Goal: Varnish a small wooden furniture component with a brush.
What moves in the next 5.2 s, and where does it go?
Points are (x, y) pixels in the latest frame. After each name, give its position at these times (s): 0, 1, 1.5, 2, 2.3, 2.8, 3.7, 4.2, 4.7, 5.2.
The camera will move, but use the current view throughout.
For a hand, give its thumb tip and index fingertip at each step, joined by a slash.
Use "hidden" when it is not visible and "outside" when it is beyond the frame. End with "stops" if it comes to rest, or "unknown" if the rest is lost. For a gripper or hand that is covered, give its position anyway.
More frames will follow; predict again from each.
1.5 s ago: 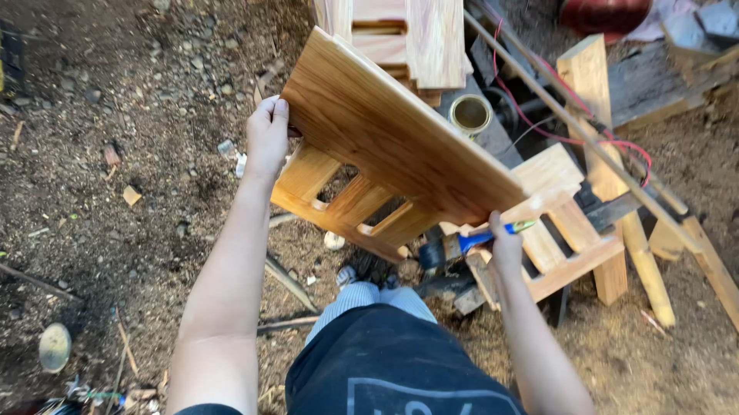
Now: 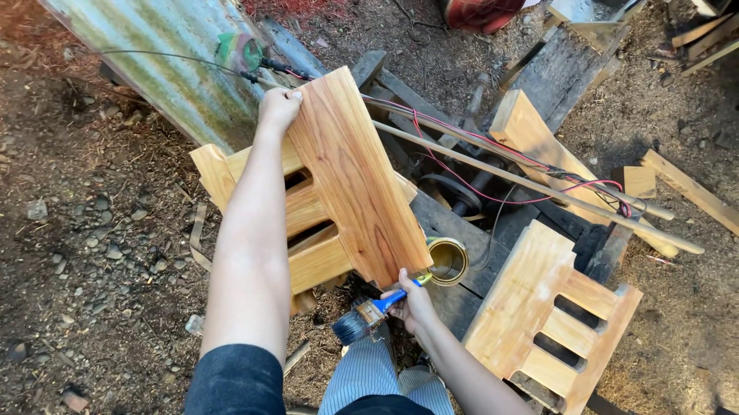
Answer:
slotted wooden panel with reddish grain: (318, 190) (350, 192) stops
blue-handled paintbrush: (381, 307) (512, 294) (483, 291) (473, 289) (482, 302) (505, 319) outside outside (600, 393) (637, 375)
pale slotted wooden panel: (552, 317) (552, 317) (552, 317) (552, 317) (552, 317) (552, 317) (552, 317) (552, 317) (552, 317) (621, 378)
left hand: (299, 93)/(294, 101) (303, 372)/(308, 373) (292, 350)/(290, 342) (286, 375)/(285, 369) (295, 363)/(297, 356) (302, 361)/(301, 350) outside outside outside (493, 368)/(486, 363)
right hand: (404, 268)/(394, 287) (525, 301)/(531, 296) (481, 290)/(485, 286) (467, 291)/(472, 285) (477, 302)/(480, 297) (521, 326)/(525, 325) outside outside (610, 392)/(612, 385) (658, 373)/(652, 368)

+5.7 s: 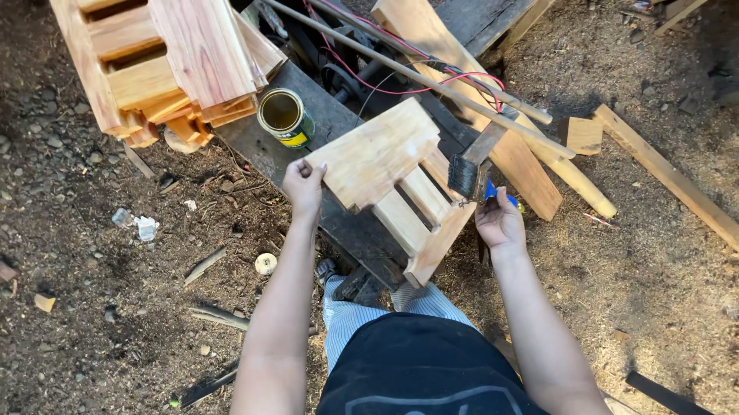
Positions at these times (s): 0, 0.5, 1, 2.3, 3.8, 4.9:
blue-handled paintbrush: (485, 188) (517, 198) (440, 191) (377, 196) (447, 189) (389, 224)
pale slotted wooden panel: (395, 184) (403, 159) (396, 174) (399, 190) (395, 184) (398, 183)
left hand: (322, 164)/(313, 162) (313, 156)/(303, 145) (291, 210)/(284, 201) (290, 223)/(285, 213) (283, 223)/(285, 220) (281, 225)/(282, 219)
right hand: (504, 187)/(498, 187) (538, 198)/(530, 193) (456, 191)/(465, 187) (380, 186)/(390, 172) (452, 176)/(470, 169) (380, 233)/(378, 231)

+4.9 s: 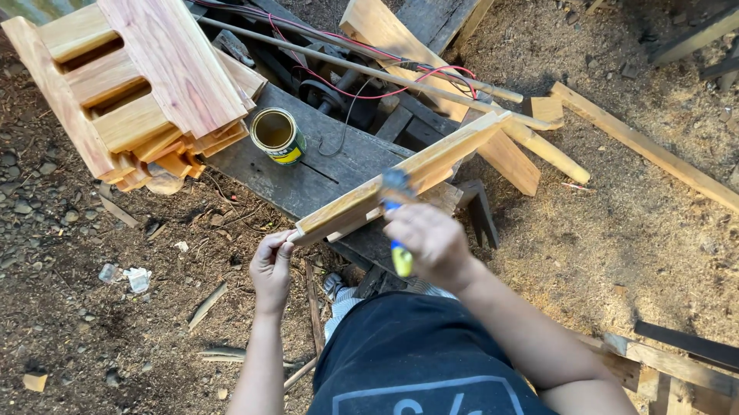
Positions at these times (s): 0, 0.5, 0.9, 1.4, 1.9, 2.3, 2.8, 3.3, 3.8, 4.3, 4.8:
blue-handled paintbrush: (397, 219) (513, 142) (526, 133) (527, 161) (379, 246) (482, 189) (573, 185) (505, 176) (329, 267) (292, 270) (294, 240)
pale slotted wooden panel: (398, 182) (395, 190) (399, 189) (400, 188) (400, 189) (401, 190) (391, 179) (381, 215) (354, 223) (335, 226) (336, 221)
left hand: (290, 243)/(291, 238) (292, 247)/(293, 242) (290, 250)/(291, 245) (291, 250)/(291, 245) (292, 253)/(292, 248) (299, 253)/(300, 243) (311, 254)/(310, 249) (309, 287)/(318, 286) (281, 340)/(312, 311) (246, 328)/(284, 300) (243, 320)/(280, 299)
right hand: (389, 230)/(389, 226) (517, 132)/(534, 130) (514, 132)/(519, 133) (515, 160)/(529, 159) (373, 259)/(390, 250) (484, 186)/(501, 183) (583, 182)/(609, 185) (510, 171)/(526, 166) (328, 263)/(327, 252) (294, 272)/(295, 265) (298, 246)/(290, 246)

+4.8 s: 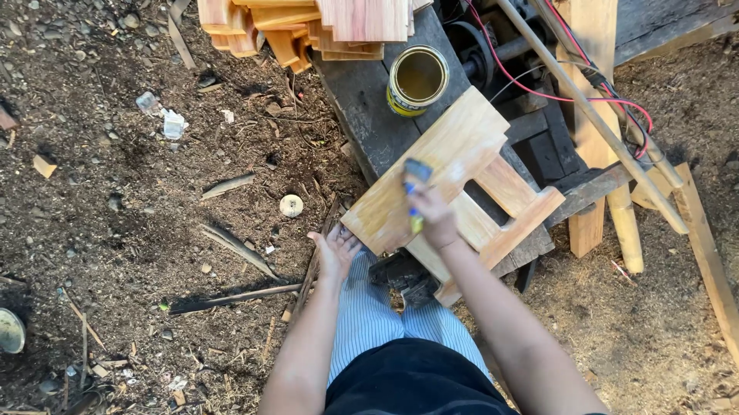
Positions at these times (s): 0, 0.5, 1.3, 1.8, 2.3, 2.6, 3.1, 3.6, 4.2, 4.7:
blue-handled paintbrush: (413, 194) (371, 220) (415, 229) (417, 245) (394, 221) (386, 255) (405, 231) (459, 172) (504, 152) (475, 130)
left hand: (308, 232)/(342, 224) (284, 284)/(304, 291) (300, 313)/(305, 313) (304, 306)/(307, 304) (302, 311)/(301, 309) (301, 308)/(299, 306) (301, 304)/(299, 301) (290, 321)/(290, 324) (285, 301)/(284, 293) (299, 291)/(297, 286)
right hand: (412, 201)/(408, 199) (369, 235)/(366, 228) (416, 239)/(407, 235) (416, 256)/(413, 253) (391, 226)/(393, 220) (399, 270)/(384, 263) (409, 242)/(407, 236) (459, 185)/(456, 178) (498, 156)/(499, 153) (473, 135)/(477, 130)

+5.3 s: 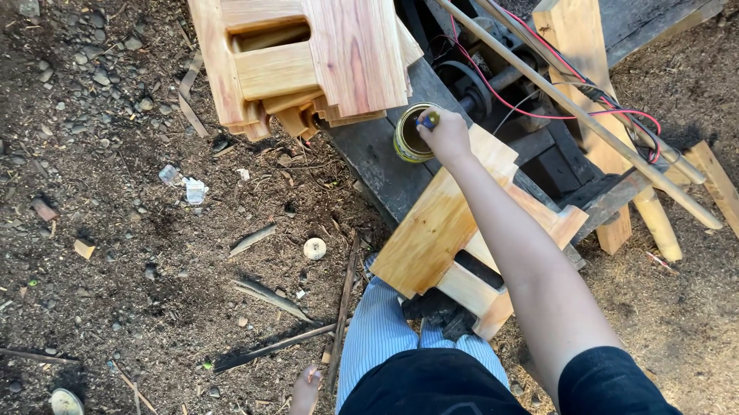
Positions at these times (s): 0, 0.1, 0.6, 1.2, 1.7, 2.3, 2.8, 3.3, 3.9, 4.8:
blue-handled paintbrush: (427, 123) (427, 123) (452, 120) (453, 146) (471, 182) (468, 170) (503, 151) (536, 158) (524, 188) (494, 219)
left hand: (320, 369)/(316, 362) (320, 368)/(317, 361) (317, 360)/(314, 353) (314, 347)/(312, 341) (314, 346)/(312, 339) (314, 355)/(311, 348) (309, 355)/(307, 348) (308, 351)/(306, 346) (308, 346)/(305, 340) (309, 341)/(306, 336)
right hand: (418, 127)/(422, 119) (418, 128)/(422, 119) (447, 122)/(451, 118) (449, 153)/(452, 148) (467, 190)/(465, 187) (469, 172)/(468, 165) (499, 152)/(501, 148) (535, 159)/(537, 152) (523, 191)/(522, 185) (485, 231)/(483, 226)

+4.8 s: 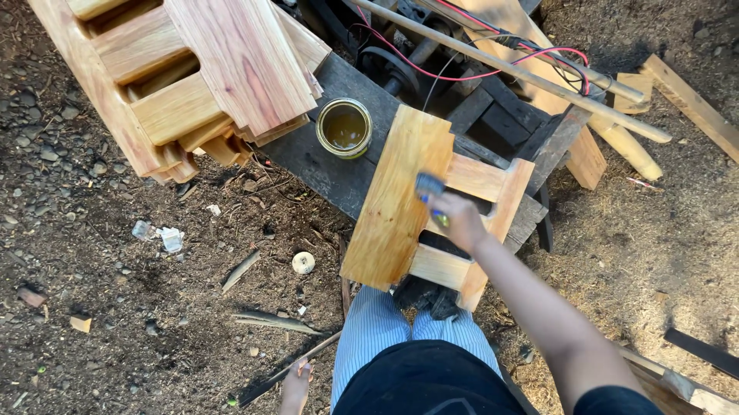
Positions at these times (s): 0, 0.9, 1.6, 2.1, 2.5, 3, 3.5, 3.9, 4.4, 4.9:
blue-handled paintbrush: (433, 198) (363, 284) (352, 128) (334, 138) (329, 121) (327, 125) (320, 121) (324, 114) (412, 141) (543, 236)
left hand: (309, 361)/(307, 356) (310, 369)/(307, 364) (315, 370)/(314, 364) (314, 382)/(313, 377) (311, 376)/(309, 370) (314, 362)/(312, 355) (313, 365)/(311, 359) (311, 360)/(310, 354) (307, 357)/(305, 349) (378, 331)/(375, 322)
right hand: (428, 212)/(424, 208) (362, 283)/(361, 286) (345, 132)/(347, 126) (333, 144)/(331, 137) (326, 124)/(328, 114) (327, 130)/(325, 122) (333, 130)/(330, 126) (338, 126)/(338, 121) (424, 135)/(426, 128) (560, 223)/(555, 221)

